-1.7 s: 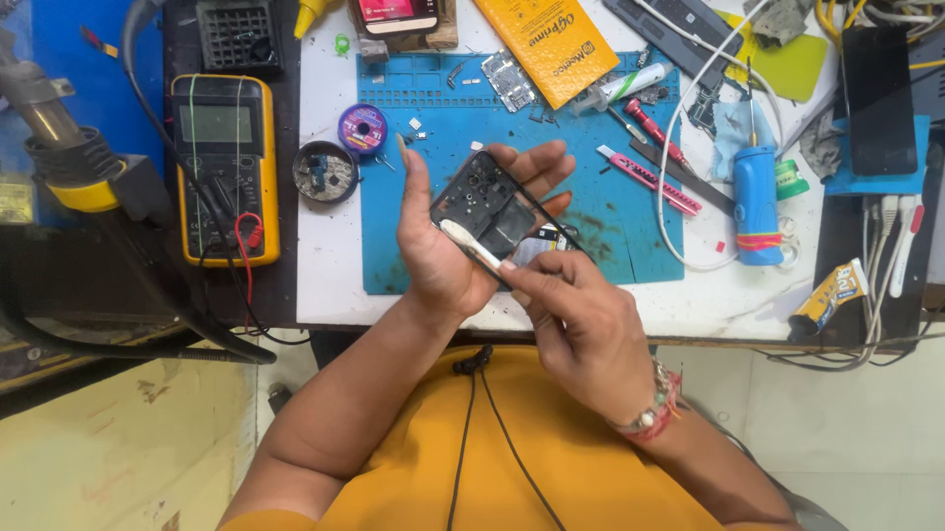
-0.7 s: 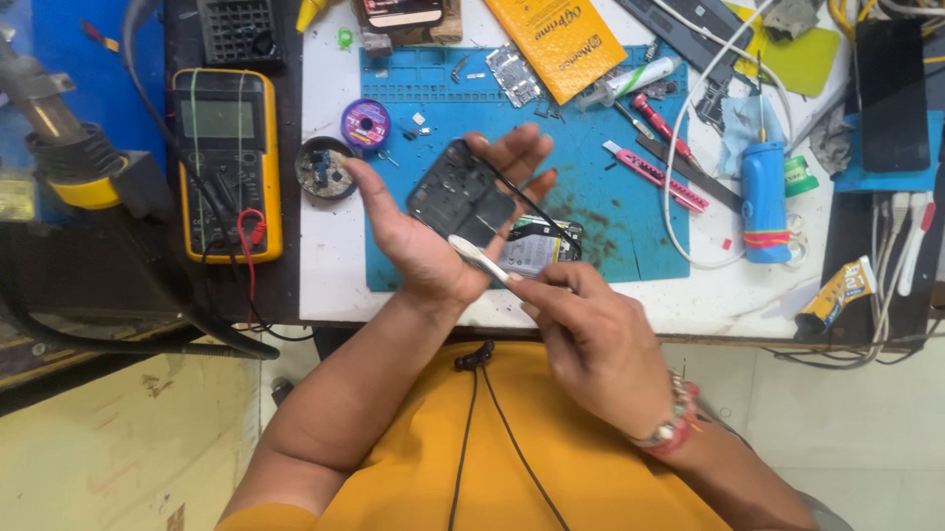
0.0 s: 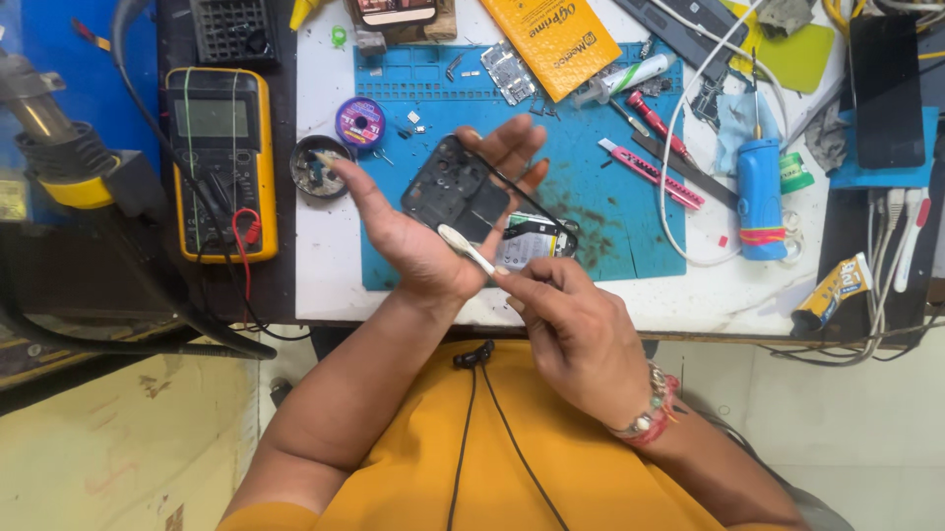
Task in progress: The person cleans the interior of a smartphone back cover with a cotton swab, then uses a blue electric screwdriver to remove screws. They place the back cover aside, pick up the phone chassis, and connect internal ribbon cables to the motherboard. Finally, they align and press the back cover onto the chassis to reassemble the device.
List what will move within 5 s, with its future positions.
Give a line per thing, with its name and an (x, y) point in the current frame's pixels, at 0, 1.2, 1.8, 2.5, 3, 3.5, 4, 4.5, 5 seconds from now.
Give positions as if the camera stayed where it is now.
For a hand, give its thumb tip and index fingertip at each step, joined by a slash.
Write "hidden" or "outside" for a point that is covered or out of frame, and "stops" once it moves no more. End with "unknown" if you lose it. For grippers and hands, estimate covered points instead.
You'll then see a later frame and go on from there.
black phone mid-frame: (484, 211) (481, 221) (480, 221) (501, 245) (506, 252) (494, 256) (509, 263) (513, 261) (477, 243)
white toothbrush: (498, 274) (495, 279) (506, 287) (537, 225) (541, 232) (543, 249) (544, 234) (533, 226) (531, 244)
left hand: (323, 168)/(467, 140) (326, 180)/(469, 148) (327, 175)/(468, 149) (398, 163)/(495, 159) (410, 171)/(513, 170) (394, 178)/(502, 171) (401, 173)/(519, 176) (399, 170)/(519, 179) (366, 168)/(489, 160)
right hand: (533, 309)/(506, 275) (522, 306)/(497, 278) (525, 309)/(500, 280) (560, 262)/(541, 228) (559, 267)/(540, 232) (560, 275)/(535, 241) (561, 270)/(540, 234) (559, 263)/(538, 226) (555, 275)/(530, 240)

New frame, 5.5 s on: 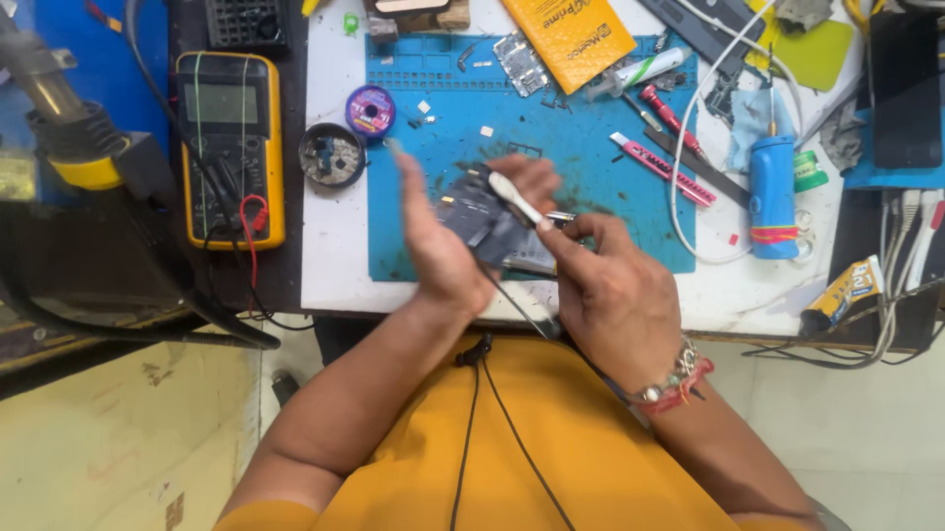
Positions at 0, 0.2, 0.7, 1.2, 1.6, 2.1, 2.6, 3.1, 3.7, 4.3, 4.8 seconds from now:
black phone mid-frame: (506, 248) (517, 255) (493, 240) (510, 248) (471, 223) (478, 217) (478, 215) (496, 219) (557, 239) (574, 279) (763, 454)
white toothbrush: (545, 226) (540, 214) (548, 237) (554, 229) (567, 248) (638, 176) stops
phone chassis with battery: (532, 252) (532, 252) (532, 252) (532, 252) (532, 252) (532, 252) (539, 206) (567, 152) stops
left hand: (389, 161)/(516, 160) (401, 158)/(525, 165) (378, 164)/(504, 157) (391, 169)/(521, 162) (346, 159)/(472, 137) (336, 155)/(457, 126) (330, 156)/(444, 130) (387, 161)/(460, 133) (481, 242)/(487, 221) (476, 307)/(487, 298) (514, 405)/(535, 371)
right hand: (561, 261)/(538, 227) (565, 258)/(543, 220) (573, 274)/(547, 236) (573, 269)/(549, 230) (593, 283)/(566, 257) (540, 270)/(558, 220) (546, 243)/(570, 187) (573, 217)/(554, 213) (622, 248)/(639, 230) (671, 310)/(704, 289) (741, 329)/(785, 308)

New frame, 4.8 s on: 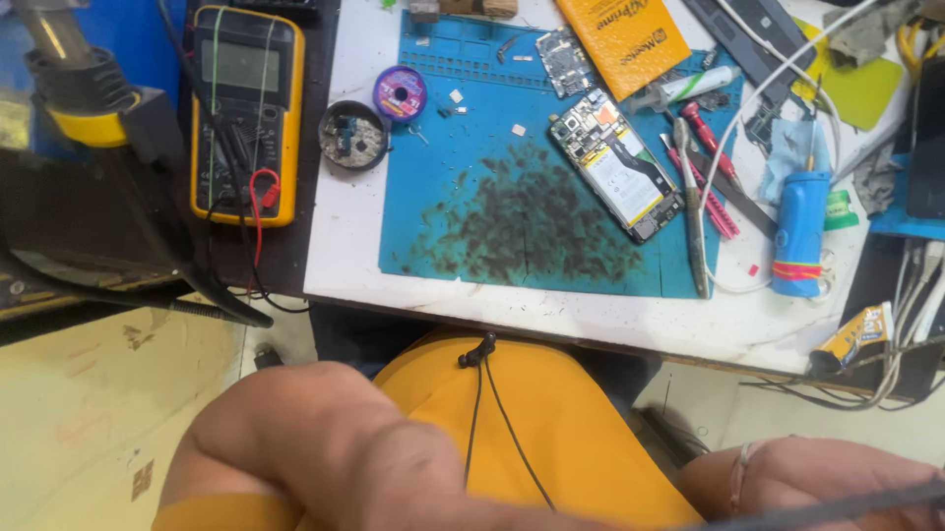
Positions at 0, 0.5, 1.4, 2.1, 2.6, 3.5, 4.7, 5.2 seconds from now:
black phone mid-frame: (827, 512) (539, 243) (555, 265) (563, 266) (569, 259) (566, 253) (559, 239) (540, 206)
left hand: (588, 433)/(622, 403) (485, 213)/(492, 184) (480, 206)/(511, 206) (468, 202)/(503, 214) (468, 204)/(511, 227) (481, 214)/(508, 217) (506, 244)/(507, 190) (454, 195)/(475, 164)
right hand: (786, 376)/(835, 362) (588, 304)/(646, 217) (594, 270)/(602, 250) (600, 263)/(597, 260) (605, 269)/(602, 251) (612, 267)/(594, 252) (652, 245)/(603, 246) (631, 253)/(632, 229)

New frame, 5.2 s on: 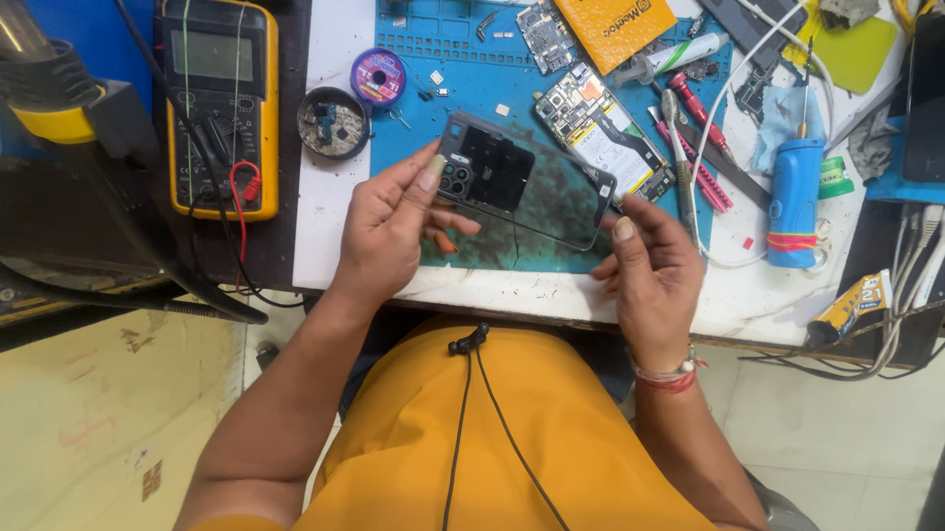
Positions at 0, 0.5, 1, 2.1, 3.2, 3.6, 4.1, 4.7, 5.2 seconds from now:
grey phone back cover: (749, 19) (749, 19) outside (537, 208) (507, 225) (506, 230) (507, 226) (505, 223) (494, 220)
blue electric screwdriver: (796, 198) (796, 198) (796, 198) (796, 198) (579, 282) (554, 283) (554, 291) (549, 291) (539, 302)
left hand: (433, 176)/(455, 141) (480, 190)/(457, 140) (498, 218)/(483, 190) (478, 164)/(541, 148) (433, 164)/(518, 128) (433, 173)/(509, 131) (433, 180)/(510, 131) (424, 174)/(512, 126) (405, 163)/(505, 117)
right hand: (623, 228)/(624, 202) (709, 113)/(718, 103) outside (680, 197)/(701, 176) (560, 309)/(581, 259) (534, 294)/(568, 261) (533, 304)/(565, 270) (528, 304)/(563, 271) (521, 322)/(553, 282)

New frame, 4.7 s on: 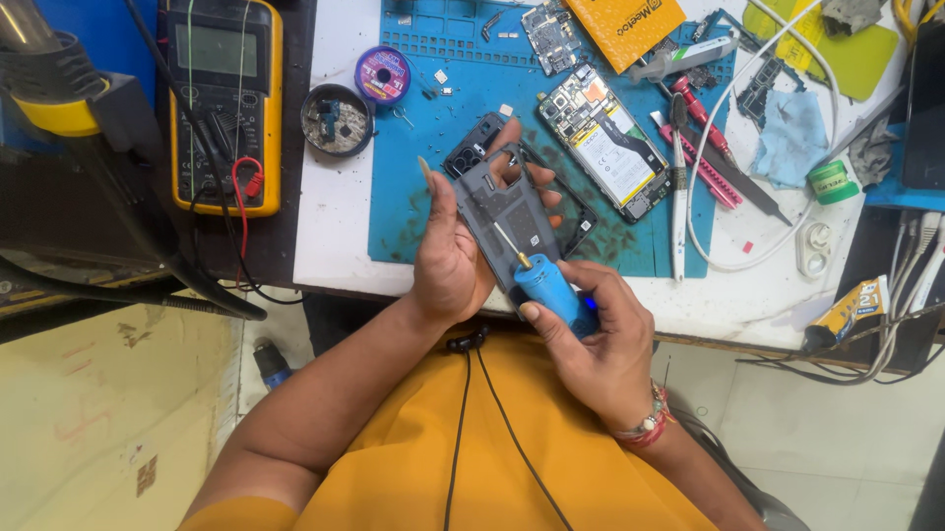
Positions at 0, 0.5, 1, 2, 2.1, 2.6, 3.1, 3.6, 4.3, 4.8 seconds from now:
grey phone back cover: (508, 223) (498, 220) (498, 222) (500, 221) (501, 221) (500, 227) (494, 221) (482, 212) (457, 188) (441, 165)
blue electric screwdriver: (551, 292) (541, 303) (541, 304) (549, 299) (548, 298) (547, 301) (547, 304) (545, 314) (541, 321) (542, 323)
left hand: (427, 173)/(515, 127) (408, 161)/(508, 117) (414, 161)/(516, 121) (421, 152)/(529, 125) (423, 150)/(535, 126) (423, 150)/(538, 138) (419, 147)/(531, 131) (397, 136)/(514, 115) (358, 111)/(481, 76) (330, 97)/(451, 59)
right hand: (528, 305)/(564, 272) (521, 322)/(553, 283) (521, 324)/(553, 284) (530, 313)/(565, 277) (528, 313)/(563, 278) (525, 319)/(556, 281) (525, 323)/(557, 284) (523, 332)/(555, 293) (522, 341)/(552, 302) (524, 341)/(553, 305)

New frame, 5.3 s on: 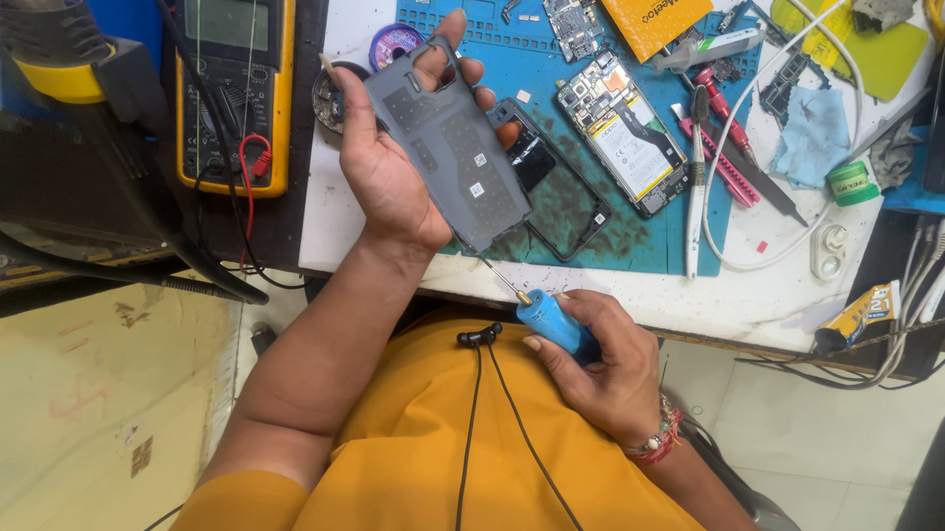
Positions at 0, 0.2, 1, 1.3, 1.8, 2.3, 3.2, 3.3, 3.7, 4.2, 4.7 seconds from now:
grey phone back cover: (446, 145) (438, 137) (446, 149) (460, 164) (469, 170) (488, 191) (492, 194) (493, 198) (496, 213) (501, 211) (512, 211)
blue electric screwdriver: (554, 322) (556, 323) (544, 308) (535, 299) (535, 303) (528, 304) (526, 304) (527, 305) (556, 260) (575, 249) (546, 274)
left hand: (332, 77)/(453, 23) (315, 78)/(433, 25) (305, 112)/(433, 36) (331, 117)/(473, 59) (349, 114)/(481, 70) (376, 139)/(505, 93) (385, 145)/(509, 102) (390, 147)/(513, 105) (400, 164)/(521, 116) (408, 171)/(524, 122) (420, 164)/(535, 118)
right hand: (531, 343)/(563, 305) (533, 342)/(566, 304) (524, 329)/(555, 289) (515, 322)/(549, 283) (511, 326)/(547, 285) (507, 328)/(541, 282) (507, 325)/(539, 281) (507, 326)/(539, 282) (534, 272)/(577, 237) (554, 260)/(599, 231) (527, 287)/(567, 251)

